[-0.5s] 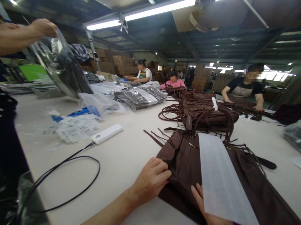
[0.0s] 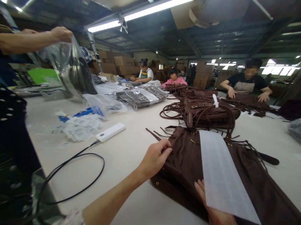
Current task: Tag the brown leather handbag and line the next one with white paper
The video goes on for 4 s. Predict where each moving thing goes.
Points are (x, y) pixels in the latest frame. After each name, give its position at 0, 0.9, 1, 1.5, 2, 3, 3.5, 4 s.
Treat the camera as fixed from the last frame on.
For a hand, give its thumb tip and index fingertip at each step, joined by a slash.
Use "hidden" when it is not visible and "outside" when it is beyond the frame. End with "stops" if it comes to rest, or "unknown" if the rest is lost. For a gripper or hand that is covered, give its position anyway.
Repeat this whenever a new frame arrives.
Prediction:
brown leather handbag: (220, 174) (217, 174) (217, 175) (217, 176) (213, 173) (209, 171) (211, 171) (214, 175)
left hand: (170, 151)/(170, 153) (177, 184)/(186, 180) (178, 183)/(185, 179) (177, 191)/(181, 189) (172, 201)/(179, 196) (154, 166)/(155, 166) (173, 171)/(183, 156) (183, 178)/(187, 165)
right hand: (207, 199)/(193, 184) (211, 202)/(196, 192) (212, 205)/(195, 192) (205, 209)/(195, 194) (188, 207)/(179, 194) unknown

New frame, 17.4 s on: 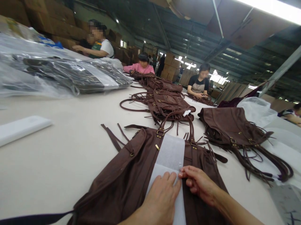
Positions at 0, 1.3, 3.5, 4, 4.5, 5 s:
piece of clear tape: hidden hidden hidden outside (234, 202) (158, 161)
right hand: (184, 169)/(182, 170) (180, 167)/(182, 169) outside outside (242, 187)/(235, 182) (162, 165)/(161, 163)

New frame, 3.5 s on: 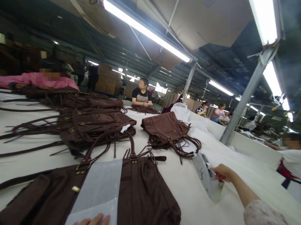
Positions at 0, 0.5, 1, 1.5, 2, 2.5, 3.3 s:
piece of clear tape: hidden (224, 193) (171, 206) outside outside outside outside
right hand: (209, 167)/(213, 174) (228, 196)/(234, 204) (169, 188)/(168, 185) outside outside outside outside/(87, 202)

